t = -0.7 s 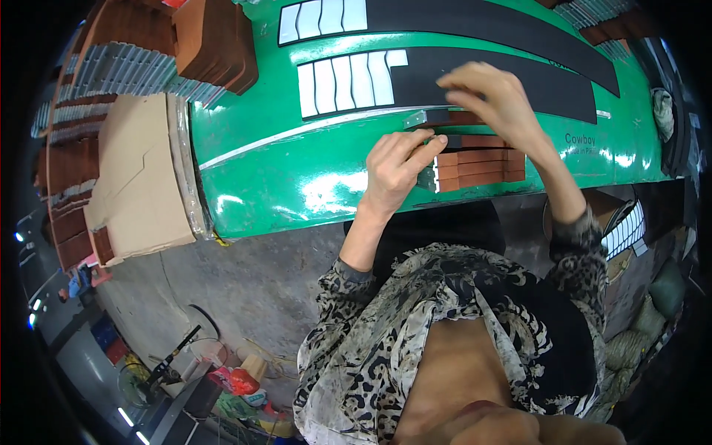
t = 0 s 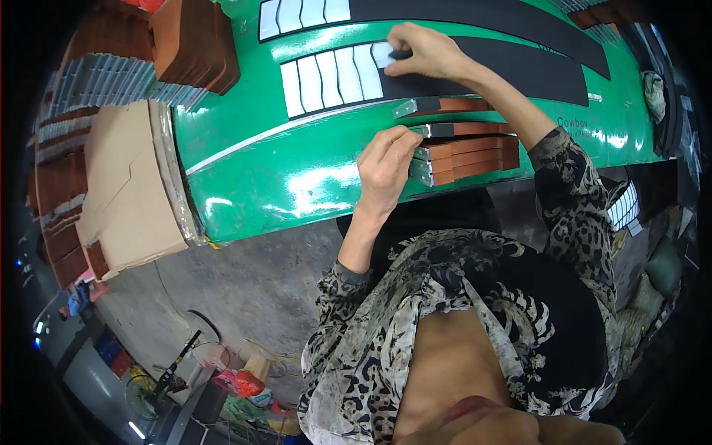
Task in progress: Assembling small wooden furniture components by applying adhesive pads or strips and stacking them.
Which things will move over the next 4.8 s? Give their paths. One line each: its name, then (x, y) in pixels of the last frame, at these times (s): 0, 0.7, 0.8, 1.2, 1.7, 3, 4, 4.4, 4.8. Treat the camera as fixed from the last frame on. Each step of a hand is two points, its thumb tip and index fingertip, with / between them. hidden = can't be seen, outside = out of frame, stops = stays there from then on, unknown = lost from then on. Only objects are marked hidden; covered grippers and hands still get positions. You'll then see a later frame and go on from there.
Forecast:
small black adhesive pad: (399, 51) (462, 152) (461, 150) (456, 153) (446, 161) (439, 145) (443, 145) (442, 147) (450, 145)
left hand: (417, 143)/(415, 137) (413, 152)/(413, 136) (415, 152)/(415, 134) (417, 157)/(415, 143) (419, 151)/(419, 135) (424, 151)/(423, 137) (422, 150)/(420, 136) (420, 153)/(423, 140) (420, 158)/(437, 141)
right hand: (389, 71)/(401, 51) (463, 159)/(461, 138) (461, 158)/(459, 137) (461, 159)/(456, 140) (453, 172)/(447, 155) (454, 152)/(454, 138) (463, 148)/(459, 134) (461, 141)/(454, 130) (398, 77)/(385, 60)

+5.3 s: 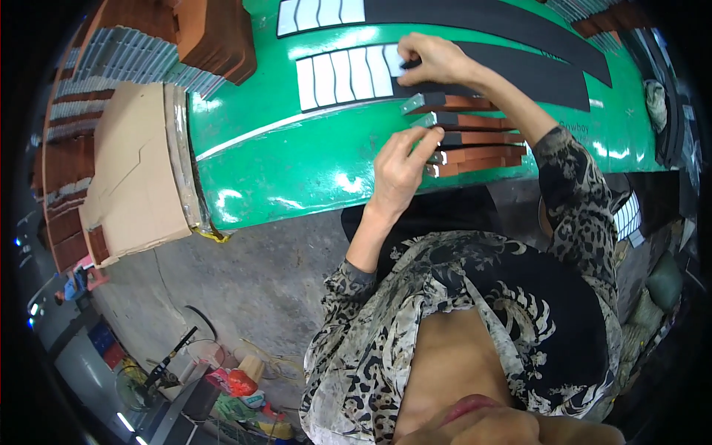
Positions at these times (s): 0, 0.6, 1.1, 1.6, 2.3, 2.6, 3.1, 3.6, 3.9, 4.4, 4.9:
brown wooden leg with metal bracket: (476, 166) (474, 162) (478, 172) (467, 177) (467, 177) (467, 177) (467, 177) (467, 177) (467, 177) (467, 177) (480, 169)
small black adhesive pad: (409, 65) (511, 127) (503, 163) (488, 159) (461, 156) stops
left hand: (426, 149)/(437, 131) (434, 172)/(425, 148) (437, 180)/(430, 155) (431, 164)/(430, 148) (437, 163)/(437, 152) unknown
right hand: (402, 77)/(410, 58) (507, 127)/(506, 116) (491, 178)/(496, 157) (484, 173)/(480, 153) (473, 164)/(469, 146) (473, 162)/(471, 146) (473, 164)/(470, 147) (473, 164)/(468, 147) (470, 164)/(467, 148) (498, 142)/(496, 123) (409, 89)/(399, 70)

